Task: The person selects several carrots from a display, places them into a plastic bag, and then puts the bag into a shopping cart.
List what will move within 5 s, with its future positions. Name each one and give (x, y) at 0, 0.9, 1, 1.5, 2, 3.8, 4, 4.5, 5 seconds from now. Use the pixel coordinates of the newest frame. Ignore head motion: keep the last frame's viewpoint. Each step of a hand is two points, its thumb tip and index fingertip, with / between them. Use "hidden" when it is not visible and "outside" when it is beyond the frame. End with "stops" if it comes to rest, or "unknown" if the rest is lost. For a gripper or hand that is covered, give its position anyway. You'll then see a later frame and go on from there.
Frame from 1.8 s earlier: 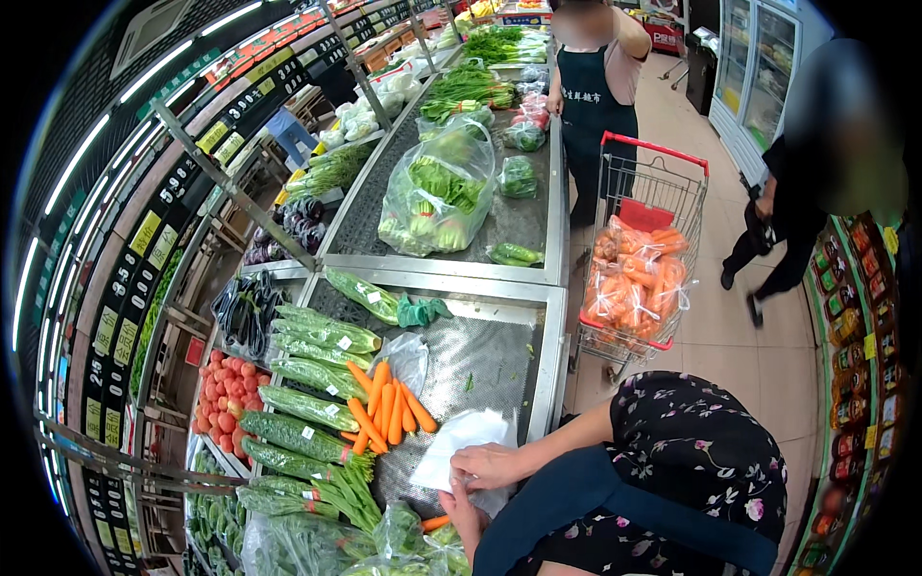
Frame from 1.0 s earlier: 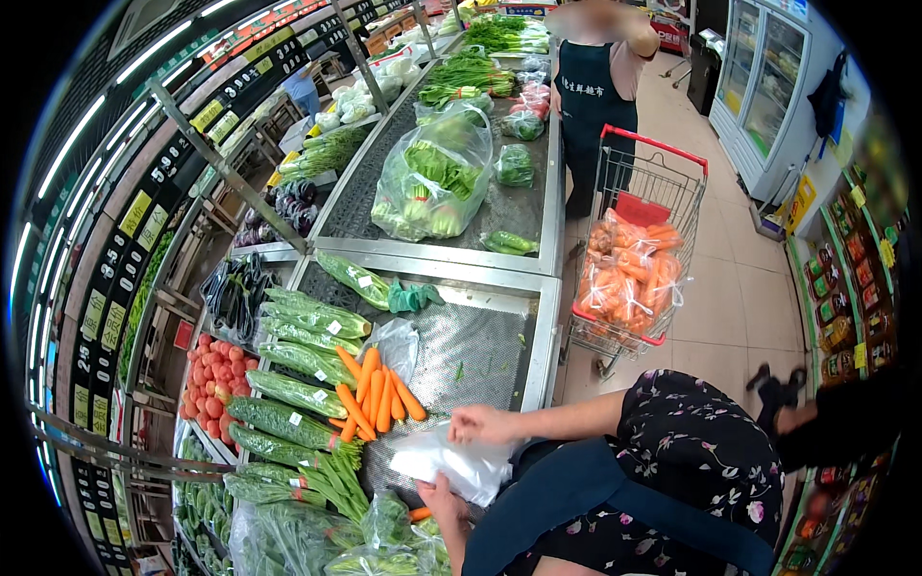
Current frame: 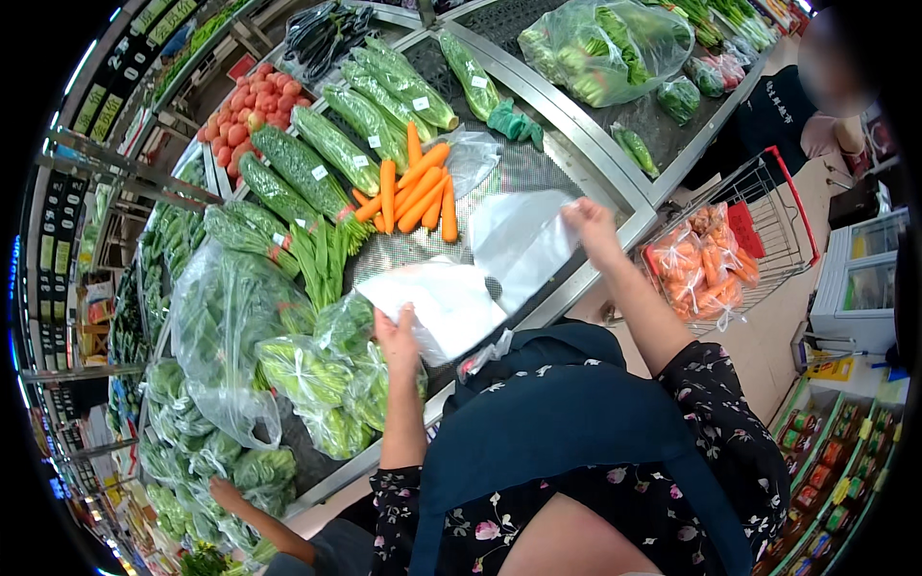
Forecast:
stack of white plastic bags: (436, 305) (399, 323) stops
clear plastic bag: (519, 242) (537, 278) (510, 271) (455, 268) (454, 277) (500, 292) (503, 273) (523, 288) (512, 261)
left hand: (411, 305)/(398, 291) (506, 280)/(488, 240) (477, 261)/(473, 244) (403, 273)/(415, 266) (399, 283)/(402, 277) (503, 290)/(493, 290) (468, 283)/(460, 287) (531, 285)/(513, 240) (450, 287)/(445, 284)
right hand: (564, 211)/(560, 211) (518, 249)/(499, 236) (524, 220)/(487, 212) (526, 241)/(503, 241) (503, 254)/(496, 256) (505, 280)/(507, 288) (528, 255)/(524, 263) (519, 253)/(530, 251) (582, 246)/(580, 244)

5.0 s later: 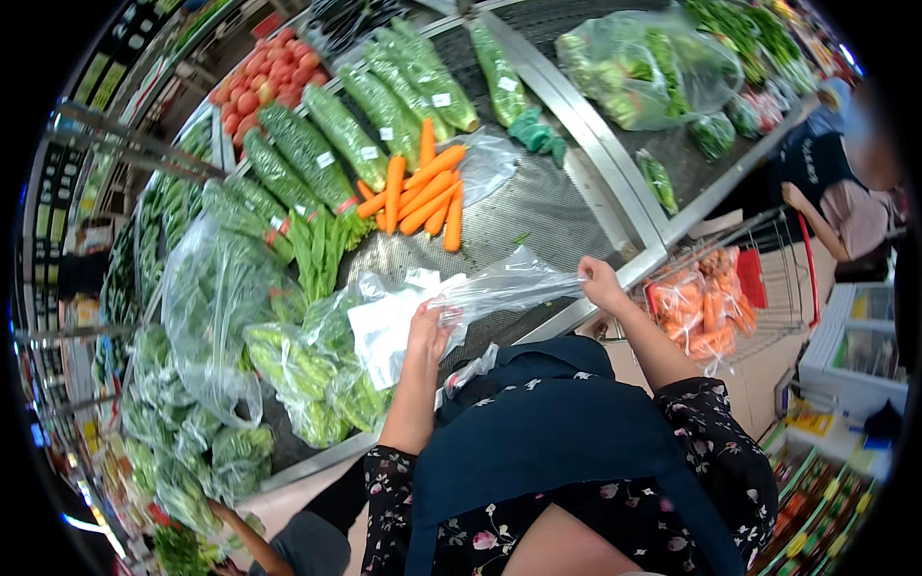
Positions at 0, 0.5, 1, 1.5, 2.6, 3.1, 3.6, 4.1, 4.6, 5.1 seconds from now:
clear plastic bag: (511, 282) (515, 312) (512, 316) (513, 314) (506, 313) (502, 309) (499, 310) (494, 307) stops
pair of carrots: (428, 203) (423, 206) (420, 220) (501, 320) (506, 314) (503, 310) (503, 313) (503, 316) stops
pair of carrots: (449, 216) (449, 216) (449, 216) (449, 216) (455, 210) (463, 210) (487, 314) (484, 295) (481, 287) (484, 297)
pair of carrots: hidden (427, 175) (427, 175) (427, 175) (427, 175) (427, 175) (427, 175) (430, 190) (404, 204) (461, 261)
left hand: (445, 300)/(440, 296) (455, 315)/(446, 318) (455, 322)/(451, 320) (462, 322)/(467, 324) (451, 342)/(451, 344) (447, 327)/(459, 339) (444, 328)/(457, 317) (454, 340)/(465, 326) (450, 335)/(461, 322) (444, 328)/(453, 313)
right hand: (585, 278)/(583, 275) (450, 213)/(435, 202) (438, 217)/(432, 201) (522, 320)/(507, 302) (453, 200)/(468, 197) (454, 206)/(458, 206) (501, 322)/(487, 311) (459, 191)/(451, 173) (426, 202)/(413, 186) (480, 285)/(462, 261)

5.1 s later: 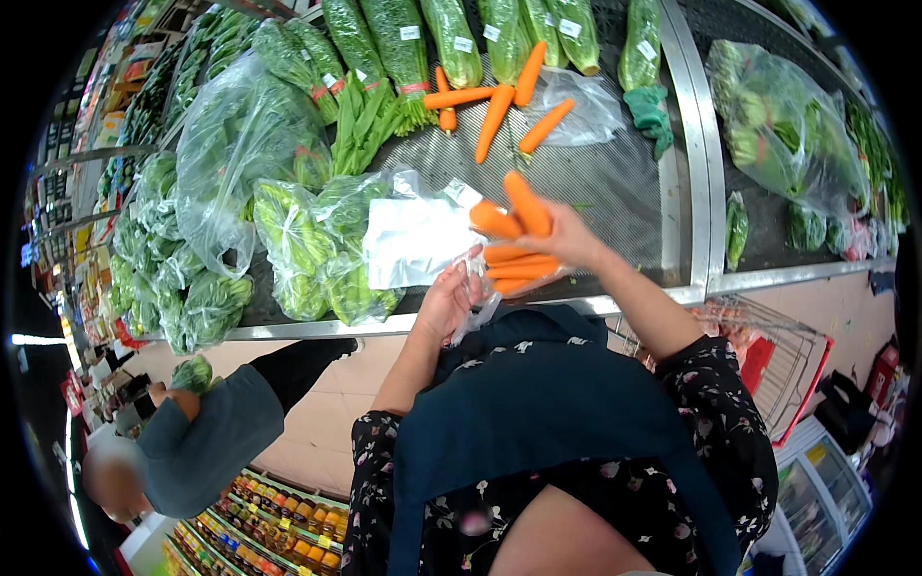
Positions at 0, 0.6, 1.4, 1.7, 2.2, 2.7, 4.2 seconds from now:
pair of carrots: (514, 213) (512, 274) (519, 287) (518, 291) (522, 281) (519, 301) hidden
left hand: (463, 263)/(478, 250) (466, 281)/(481, 261) (478, 283)/(494, 261) (478, 285)/(495, 265) (481, 276)/(499, 261) (471, 281)/(485, 277) (480, 256)/(478, 256)
right hand: (521, 242)/(515, 207) (547, 265)/(537, 241) (544, 263)/(554, 246) (531, 278)/(527, 265) (506, 276)/(507, 266) (550, 266)/(559, 250) (529, 252)/(524, 262)

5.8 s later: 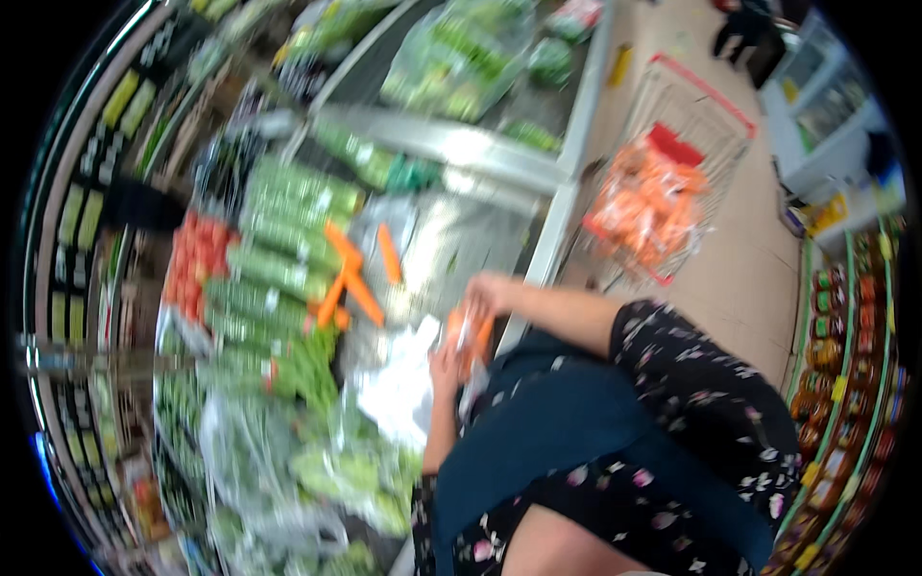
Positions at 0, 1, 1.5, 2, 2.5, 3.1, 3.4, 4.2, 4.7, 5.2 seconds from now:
stack of white plastic bags: (398, 392) (398, 392) (410, 383) (410, 387) (381, 409) (407, 401) (397, 399) stops
clear plastic bag: (468, 334) (466, 336) (530, 237) (618, 215) (618, 215) (618, 215) (618, 215) (618, 215) (618, 215) hidden
clear plastic bag: hidden hidden hidden hidden (405, 380) (450, 287) (446, 285) (431, 310) (447, 333) (454, 342)
left hand: (460, 350)/(460, 346) (472, 372)/(465, 369) (404, 424)/(385, 418) (397, 414)/(378, 418) (419, 386)/(415, 385) (439, 370)/(426, 366) (400, 334)/(431, 312) (415, 346)/(415, 358) (404, 343)/(391, 328) (417, 375)/(410, 370)
right hand: (465, 296)/(466, 301) (470, 286)/(473, 297) (564, 222)/(563, 233) (565, 198)/(562, 193) (424, 372)/(433, 362) (451, 264)/(439, 273) (456, 259)/(442, 269) (453, 261)/(450, 264) (437, 290)/(434, 281) (409, 255)/(415, 254)

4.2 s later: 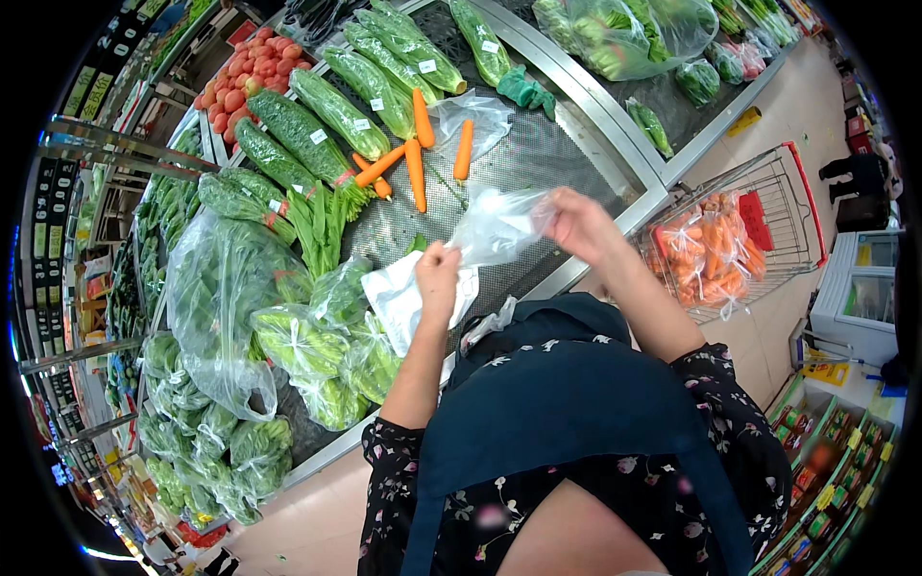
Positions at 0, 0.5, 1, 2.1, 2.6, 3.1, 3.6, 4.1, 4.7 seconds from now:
clear plastic bag: (500, 226) (499, 256) (486, 266) (461, 265) (473, 270) (481, 263) (488, 254) (507, 260) (481, 248)
orange carrot: (464, 150) (464, 150) (464, 150) (411, 188) (473, 272) (482, 269) (487, 256) (493, 259) (467, 243)
orange carrot: (415, 173) (415, 173) (415, 173) (396, 194) (468, 276) (475, 275) (484, 256) (488, 251) (465, 240)
orange carrot: (422, 118) (422, 118) (422, 118) (422, 118) (422, 118) (422, 118) (422, 118) (422, 118) (378, 151)
left hand: (458, 251)/(452, 263) (448, 242)/(444, 220) (432, 279)/(427, 270) (429, 274)/(429, 273) (431, 305)/(424, 302) (431, 290)/(428, 288) (426, 299)/(419, 296) (456, 305)/(465, 302) (444, 282)/(463, 283)
right hand: (552, 193)/(549, 194) (516, 210)/(517, 200) (488, 161)/(493, 163) (411, 218)/(402, 202) (497, 275)/(479, 269) (501, 257)/(491, 255) (542, 229)/(536, 229) (465, 168)/(467, 164) (399, 160)/(397, 145)

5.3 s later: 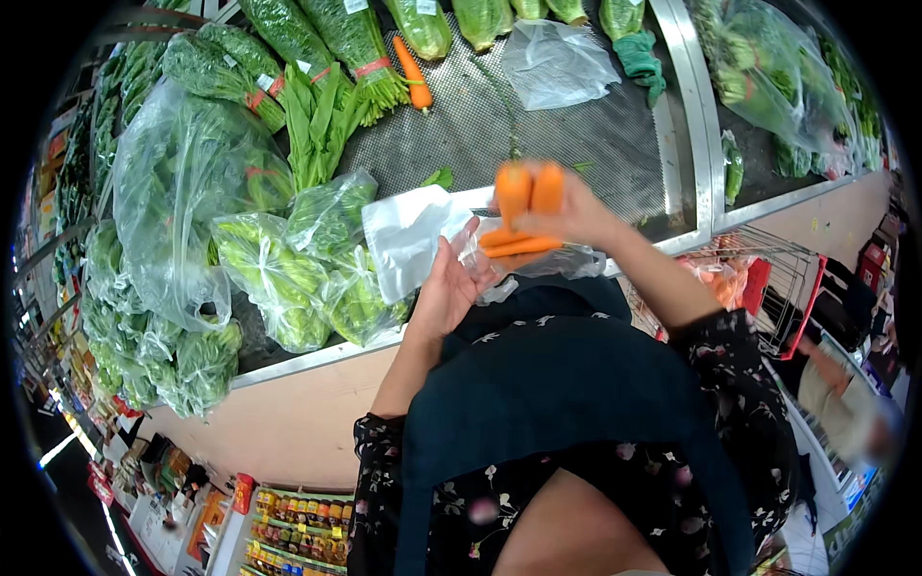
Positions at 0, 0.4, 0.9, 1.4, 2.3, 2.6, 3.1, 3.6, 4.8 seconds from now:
clear plastic bag: (530, 253) (542, 248) (529, 240) (526, 231) (545, 252) (546, 255) (524, 269) (529, 239) (528, 236)
orange carrot: (546, 193) (513, 251) (530, 247) (524, 234) hidden hidden hidden hidden hidden
orange carrot: (514, 192) (509, 237) (524, 232) (517, 223) hidden hidden hidden hidden hidden
orange carrot: (412, 73) (412, 73) (412, 73) (455, 96) (550, 255) (548, 258) (540, 250) (534, 244) (531, 242)
left hand: (442, 237)/(479, 225) (446, 254)/(486, 238) (446, 247)/(492, 243) (440, 229)/(477, 221) (456, 248)/(482, 236) (471, 251)/(494, 238) (532, 282)/(536, 233) (494, 249)/(488, 242) (506, 251)/(505, 238)
right hand: (509, 215)/(499, 181) (531, 240)/(505, 223) (452, 130)/(455, 117) (469, 131)/(464, 135) (588, 250)/(595, 237) (603, 239)/(603, 242) (535, 263)/(531, 244) (562, 216)/(561, 221) (584, 195)/(577, 202)

